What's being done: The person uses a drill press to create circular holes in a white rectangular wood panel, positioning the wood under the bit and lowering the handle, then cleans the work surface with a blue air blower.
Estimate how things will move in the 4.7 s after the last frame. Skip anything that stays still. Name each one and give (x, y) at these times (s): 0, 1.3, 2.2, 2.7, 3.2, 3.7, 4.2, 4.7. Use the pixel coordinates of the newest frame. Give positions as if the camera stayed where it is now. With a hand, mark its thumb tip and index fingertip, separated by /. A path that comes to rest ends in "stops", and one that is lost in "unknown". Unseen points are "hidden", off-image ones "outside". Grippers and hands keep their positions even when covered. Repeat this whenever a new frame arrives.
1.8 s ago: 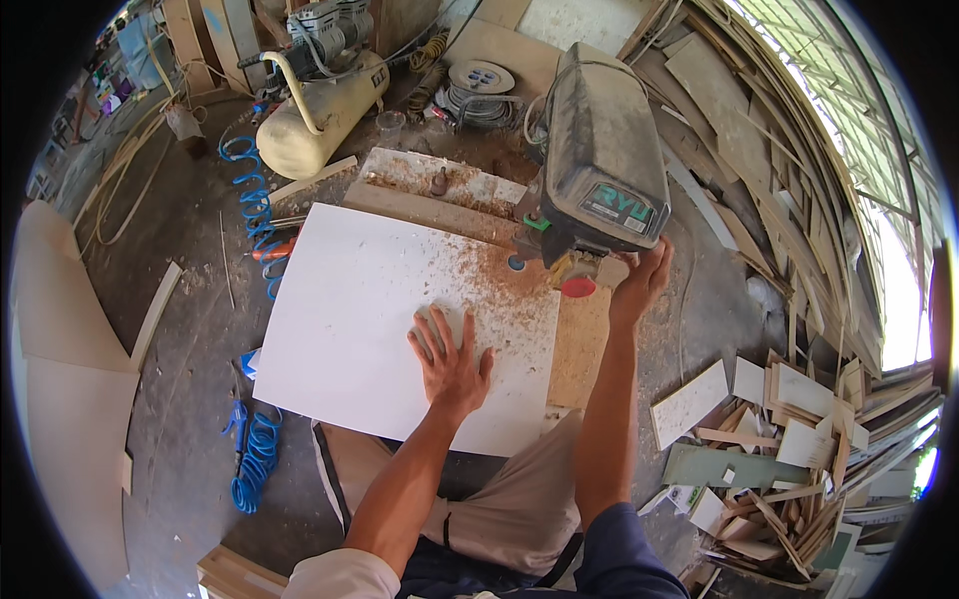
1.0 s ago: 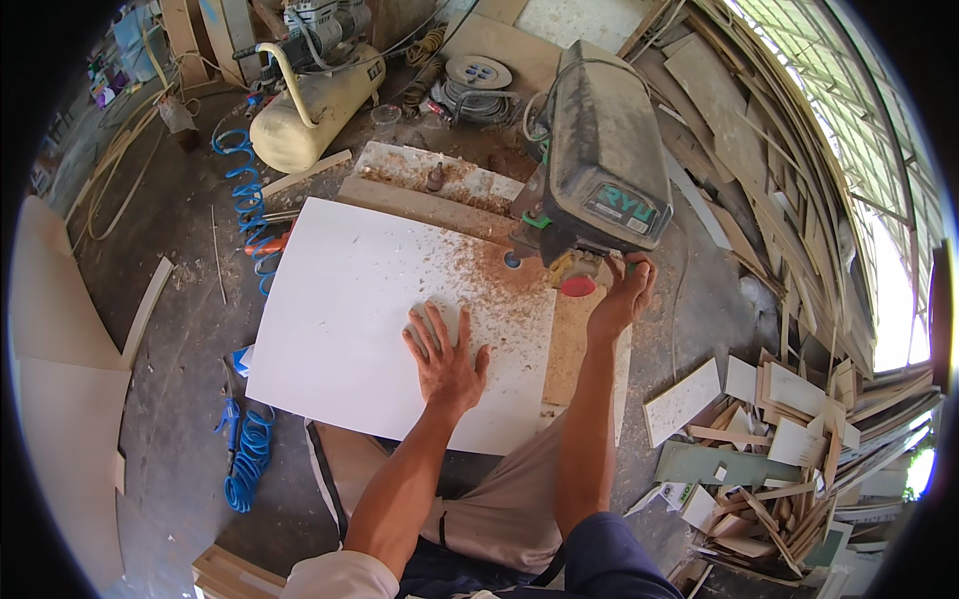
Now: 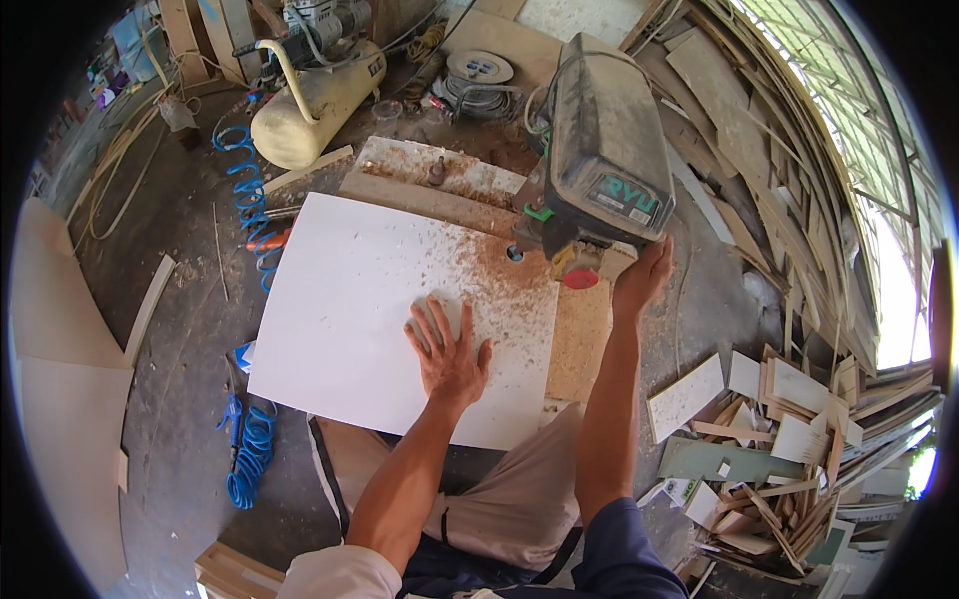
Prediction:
drill press feed handle: (635, 253) (620, 265) (629, 253) (616, 264) (613, 266) (627, 250) (630, 228) (604, 248)
right hand: (663, 236)/(643, 235) (647, 252)/(625, 252) (657, 234)/(635, 238) (642, 252)/(622, 254) (639, 256)/(618, 259) (654, 232)/(630, 235) (595, 210)/(600, 195) (605, 255)/(593, 246)

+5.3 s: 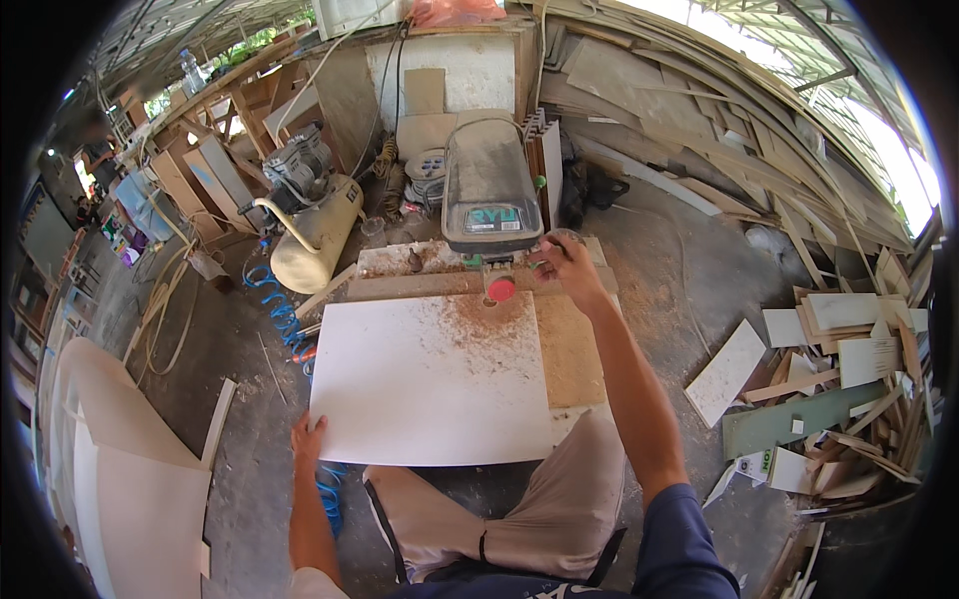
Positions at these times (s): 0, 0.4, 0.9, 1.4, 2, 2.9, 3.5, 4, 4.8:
white rectangular wood panel: (429, 380) (445, 394) (480, 401) (513, 399) (536, 374) (538, 364) stops
left hand: (322, 420)/(316, 411) (347, 447)/(335, 435) (389, 469)/(366, 452) (452, 476)/(402, 454) (487, 479)/(430, 416) (503, 471)/(448, 410) stops
right hand: (541, 240)/(536, 242) (546, 240)/(538, 242) (550, 246)/(543, 245) (552, 248)/(544, 246) (554, 246)/(547, 243) (560, 247)/(551, 247) stops

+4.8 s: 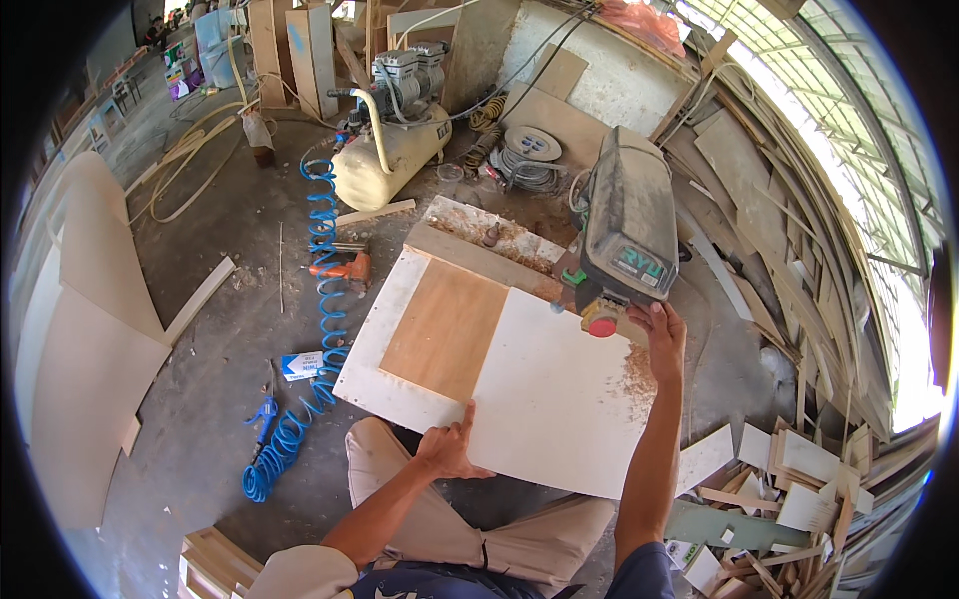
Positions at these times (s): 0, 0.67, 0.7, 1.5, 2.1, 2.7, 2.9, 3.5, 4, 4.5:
drill press feed handle: (647, 308) (639, 311) (639, 312) (664, 304) (681, 270) (682, 259) stops
left hand: (490, 475)/(464, 399) (519, 450)/(483, 390) (526, 441)/(491, 385) (549, 415)/(521, 364) unknown
right hand: (657, 304)/(640, 296) (648, 312)/(638, 302) (647, 313)/(637, 302) (657, 292)/(643, 286) (684, 243)/(670, 242) (686, 255)/(671, 248) (685, 255)/(670, 253) stops

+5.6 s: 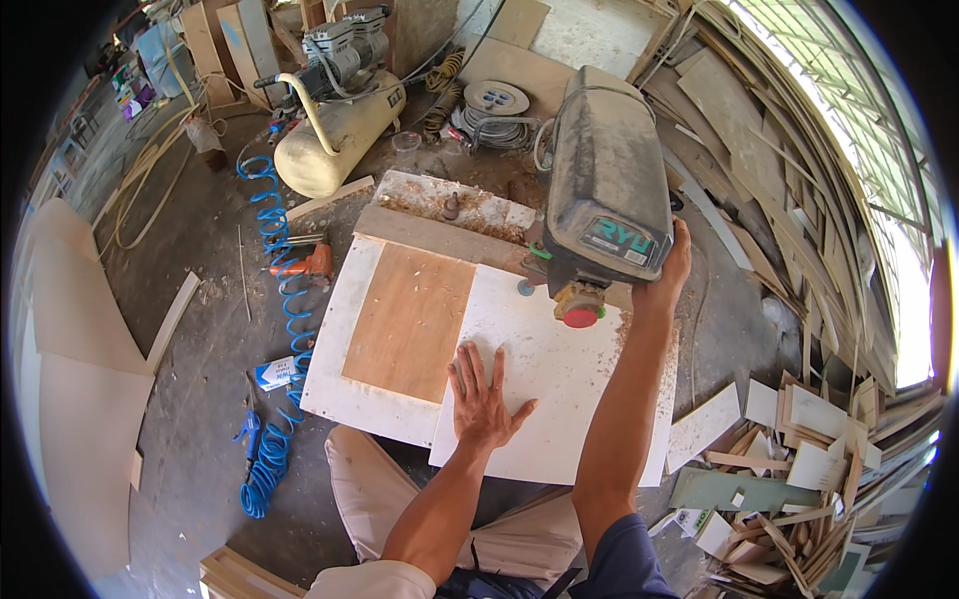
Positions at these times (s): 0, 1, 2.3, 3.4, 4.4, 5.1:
right hand: (684, 222)/(665, 217) (686, 225)/(665, 220) (665, 176)/(646, 192) (680, 216)/(659, 224) stops

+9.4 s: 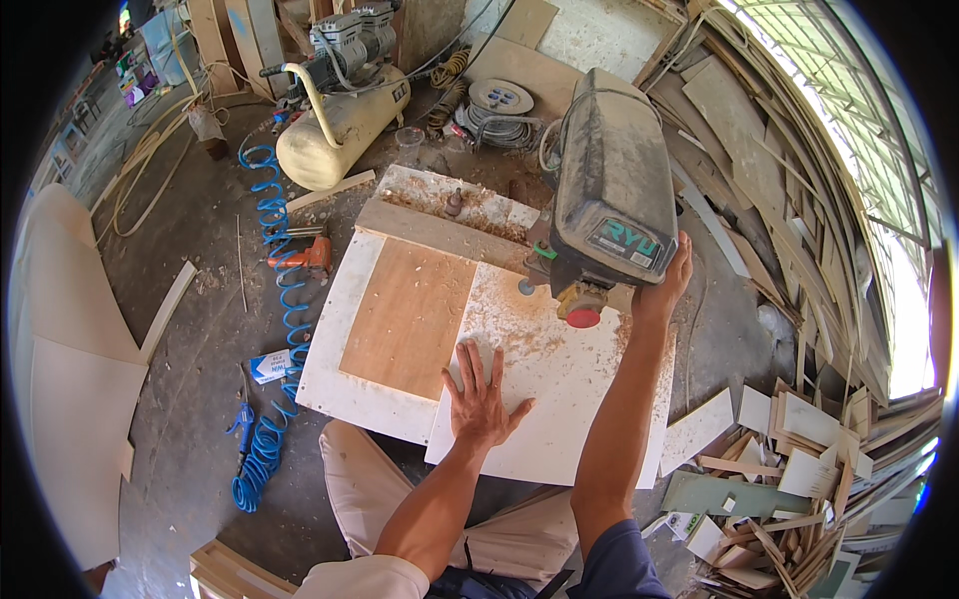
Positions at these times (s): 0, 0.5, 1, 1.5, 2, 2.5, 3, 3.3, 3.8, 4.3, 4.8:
right hand: (683, 237)/(669, 229) (690, 236)/(666, 239) (690, 238)/(666, 241) (688, 239)/(663, 242) (688, 241)/(663, 246) stops

